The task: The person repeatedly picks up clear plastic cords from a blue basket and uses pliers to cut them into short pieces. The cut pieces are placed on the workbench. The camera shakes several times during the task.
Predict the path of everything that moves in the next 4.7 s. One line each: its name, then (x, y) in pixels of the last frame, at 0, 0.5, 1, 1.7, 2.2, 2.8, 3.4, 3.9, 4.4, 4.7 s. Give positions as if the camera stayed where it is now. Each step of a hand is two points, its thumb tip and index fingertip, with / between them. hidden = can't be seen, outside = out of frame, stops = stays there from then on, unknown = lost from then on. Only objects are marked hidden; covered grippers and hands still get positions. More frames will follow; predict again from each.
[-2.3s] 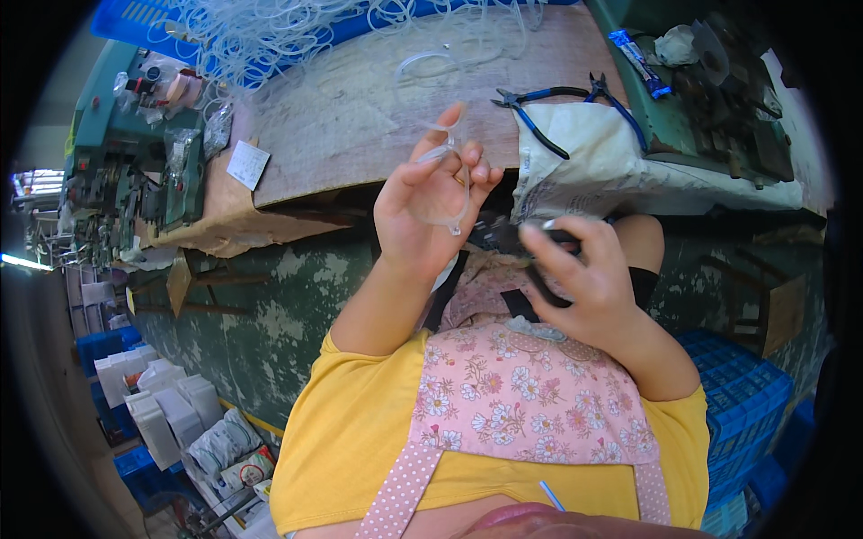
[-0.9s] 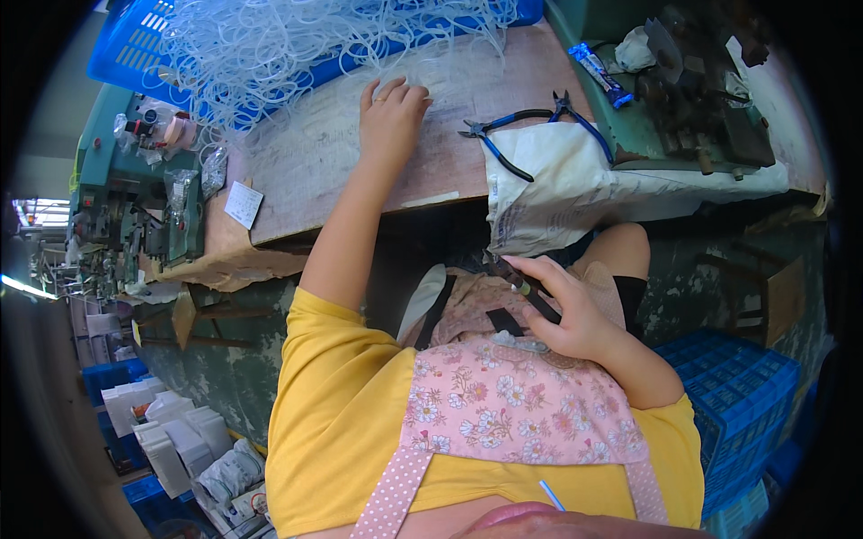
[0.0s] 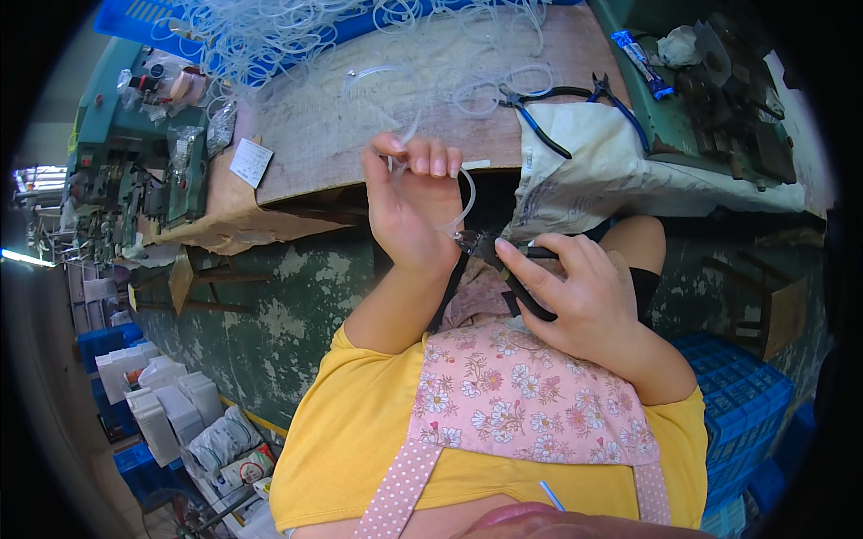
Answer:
black-handled cutting pliers: (507, 259) (523, 274) (543, 240) (505, 257) (511, 254) (503, 260) (513, 272) (512, 268) (518, 264) (526, 244)
clear plastic eyeglass frame: (409, 151) (491, 181) (402, 157) (412, 153) (449, 147) (402, 157) hidden hidden hidden hidden
clear plastic eyeglass frame: (500, 89) (500, 89) (500, 89) (500, 89) (500, 89) (500, 89) (500, 89) (485, 85) (441, 100) (430, 100)
left hand: (357, 153)/(391, 155) (457, 233)/(423, 122) (395, 187)/(387, 115) (390, 179)/(414, 104) (419, 155)/(464, 104) (387, 191)/(395, 104) (491, 123)/(485, 102) (499, 93)/(478, 61) (451, 109)/(436, 78) (439, 95)/(440, 87)
right hand: (531, 298)/(500, 250) (545, 332)/(511, 253) (541, 306)/(537, 212) (536, 291)/(497, 248) (540, 284)/(511, 236) (526, 307)/(502, 239) (529, 314)/(505, 254) (530, 313)/(509, 251) (533, 307)/(514, 243) (534, 292)/(523, 215)

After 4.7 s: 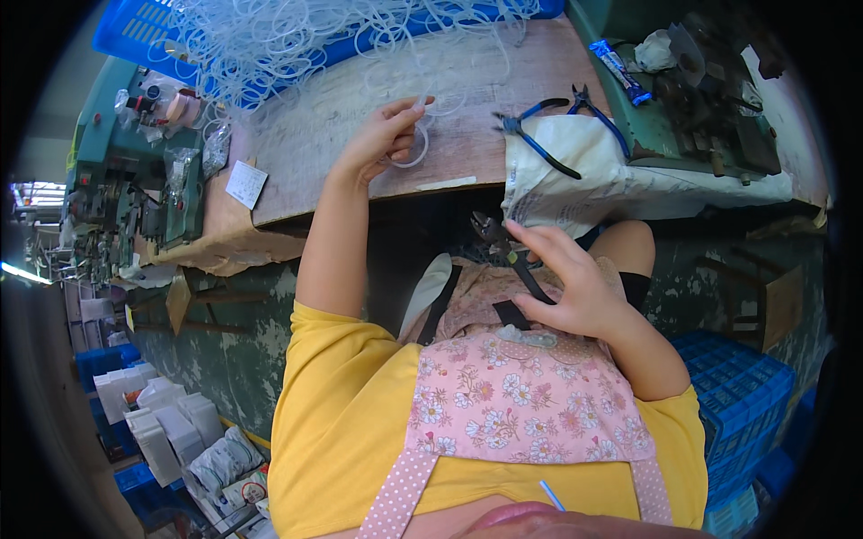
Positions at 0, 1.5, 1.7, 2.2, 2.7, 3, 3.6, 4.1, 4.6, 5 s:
black-handled cutting pliers: (512, 255) (458, 27) (468, 33) (458, 35) (477, 58) (504, 64) (532, 125) (581, 220) (509, 239) (493, 266)
clear plastic eyeglass frame: (417, 121) (381, 128) (387, 130) (410, 151) (394, 154) (344, 142) (391, 124) (384, 92) (394, 150) (380, 176)
clear plastic eyeglass frame: hidden (419, 84) (424, 74) (421, 96) (438, 110) (436, 116) (443, 125) stops
left hand: (426, 115)/(426, 107) (375, 108)/(391, 105) (375, 114)/(396, 106) (408, 142)/(421, 124) (387, 142)/(399, 114) (327, 127)/(343, 109) (404, 140)/(413, 108) (408, 95)/(381, 64) (393, 173)/(392, 112) (377, 216)/(371, 126)
right hand: (523, 301)/(508, 227) (444, 51)/(444, 36) (450, 51)/(448, 40) (445, 55)/(438, 37) (455, 75)/(452, 63) (474, 69)/(472, 61) (513, 153)/(509, 131) (562, 247)/(554, 227) (514, 288)/(506, 209) (518, 305)/(485, 254)

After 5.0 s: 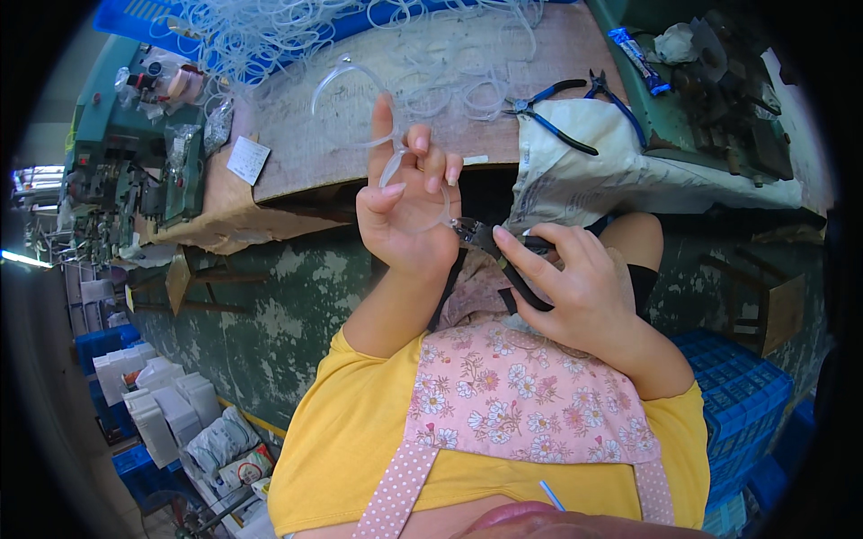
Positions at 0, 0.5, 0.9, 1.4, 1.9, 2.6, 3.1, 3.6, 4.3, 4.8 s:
black-handled cutting pliers: (504, 249) (502, 250) (538, 238) (539, 276) (499, 255) (509, 250) (517, 255) (528, 259) (563, 212) (510, 257)
clear plastic eyeglass frame: (392, 144) (396, 144) (448, 135) (451, 203) (389, 164) (440, 155) (476, 187) hidden hidden hidden
clear plastic eyeglass frame: (457, 100) (457, 100) (457, 100) (457, 100) (457, 100) (457, 100) (457, 100) (468, 97) (390, 113) (404, 155)
left hand: (385, 191)/(381, 97) (384, 193)/(392, 97) (413, 166)/(469, 94) (466, 214)/(390, 128) (333, 162)/(375, 101) (397, 116)/(470, 94) (472, 156)/(493, 137) (495, 66)/(470, 65) (357, 96)/(377, 73) (381, 152)/(397, 77)
right hand: (528, 291)/(498, 236) (533, 287)/(494, 236) (543, 274)/(518, 216) (565, 336)/(511, 226) (526, 290)/(491, 246) (541, 277)/(497, 240) (540, 288)/(508, 236) (539, 294)/(522, 237) (538, 273)/(551, 185) (532, 303)/(503, 247)

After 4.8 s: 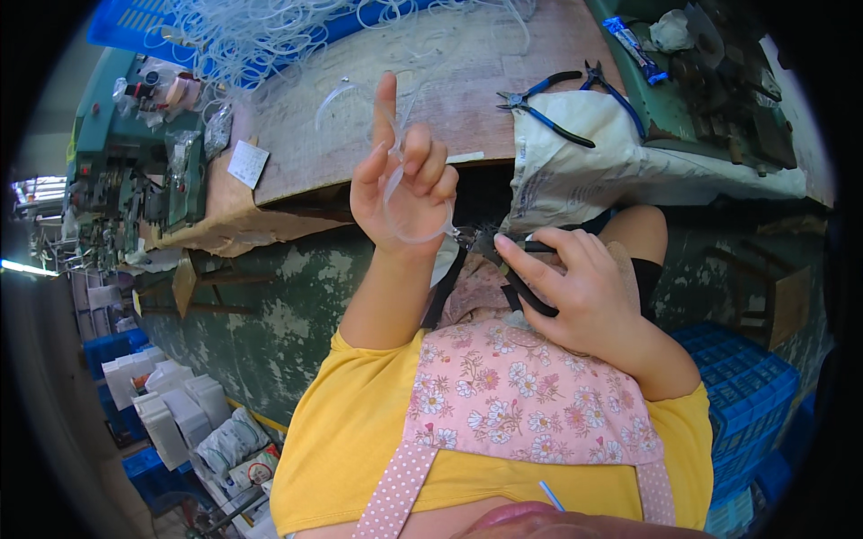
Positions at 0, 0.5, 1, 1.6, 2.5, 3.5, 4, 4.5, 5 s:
black-handled cutting pliers: (507, 253) (513, 243) (517, 251) (516, 241) (510, 274) (511, 238) (501, 244) (542, 218) (516, 258)
clear plastic eyeglass frame: (394, 155) (428, 142) (453, 142) (391, 154) hidden hidden hidden hidden hidden
clear plastic eyeglass frame: (417, 65) (417, 65) (417, 65) (417, 65) (406, 70) (404, 127) (391, 140) (447, 125) (483, 164)
left hand: (372, 153)/(386, 76) (398, 130)/(450, 70) (413, 120)/(492, 82) (337, 157)/(383, 97) (429, 88)/(428, 76) (371, 150)/(398, 98) (365, 168)/(388, 108) (408, 131)/(454, 93) (384, 190)/(407, 96)
right hand: (531, 300)/(498, 244) (547, 269)/(504, 239) (545, 285)/(506, 240) (535, 283)/(510, 213) (534, 311)/(504, 258) (528, 278)/(504, 217) (534, 283)/(493, 234) (545, 263)/(521, 204) (540, 313)/(501, 236)

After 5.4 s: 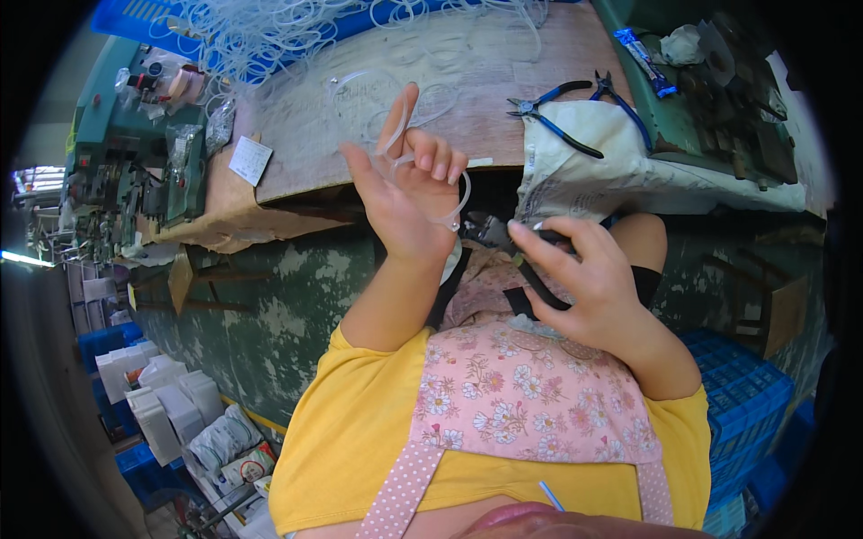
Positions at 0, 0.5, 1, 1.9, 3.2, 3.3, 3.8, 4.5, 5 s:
black-handled cutting pliers: (518, 247) (513, 256) (514, 282) (507, 254) (521, 275) (532, 280) (511, 261) (512, 252) (512, 265)
clear plastic eyeglass frame: (398, 155) (422, 151) hidden hidden hidden hidden hidden hidden hidden
clear plastic eyeglass frame: (413, 115) (413, 115) (417, 106) (388, 157) (474, 176) (453, 207) (400, 167) (422, 161) (469, 170)
left hand: (331, 149)/(409, 90) (358, 140)/(451, 105) (434, 121)/(430, 109) (299, 156)/(392, 82) (400, 162)/(423, 100) (482, 221)/(415, 130) (379, 163)/(403, 99) (407, 152)/(436, 96) (428, 145)/(489, 139)
right hand: (538, 286)/(516, 227) (541, 295)/(507, 248) (535, 318)/(506, 265) (531, 292)/(498, 242) (549, 322)/(507, 254) (560, 340)/(505, 248) (536, 304)/(501, 249) (546, 283)/(503, 249) (536, 299)/(499, 259)

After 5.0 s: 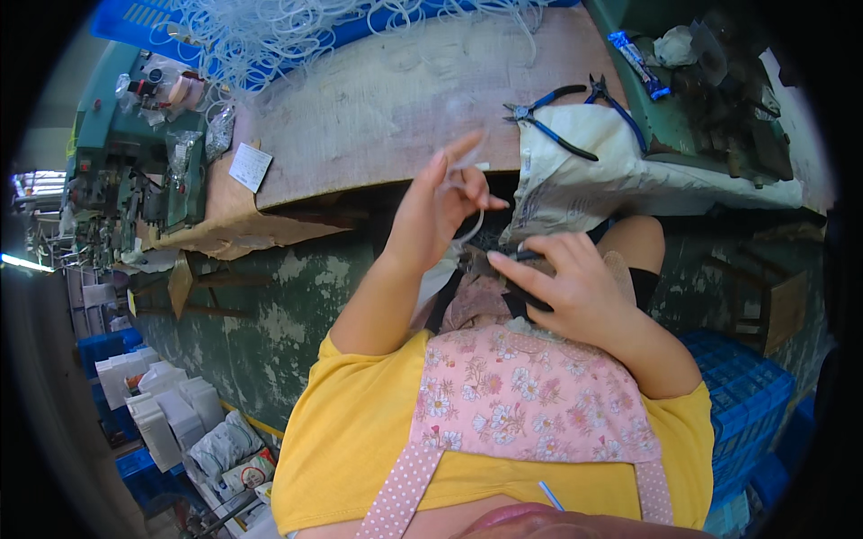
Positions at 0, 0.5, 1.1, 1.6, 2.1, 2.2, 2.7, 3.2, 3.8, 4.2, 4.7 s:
black-handled cutting pliers: (510, 268) (505, 288) (515, 280) (508, 254) (518, 263) (532, 263) (509, 253) (507, 254) (548, 228) (540, 254) (525, 269)
clear plastic eyeglass frame: (423, 62) (428, 48) (388, 36) (405, 151) (483, 177) (486, 192) (390, 153) (389, 157) (462, 144) (507, 201) hidden
left hand: (425, 151)/(485, 144) (457, 46)/(455, 33) (410, 48)/(391, 34) (386, 163)/(394, 133) (426, 194)/(438, 111) (501, 248)/(424, 152) (373, 195)/(379, 106) (376, 203)/(376, 109) (417, 154)/(474, 105) (470, 163)/(495, 151) (419, 49)/(413, 36)
right hand: (533, 302)/(496, 262) (525, 324)/(490, 274) (530, 316)/(506, 265) (540, 287)/(504, 240) (540, 298)/(507, 248) (553, 319)/(517, 237) (534, 289)/(502, 240) (536, 291)/(499, 244) (555, 256)/(525, 212) (546, 284)/(526, 237) (536, 306)/(512, 255)

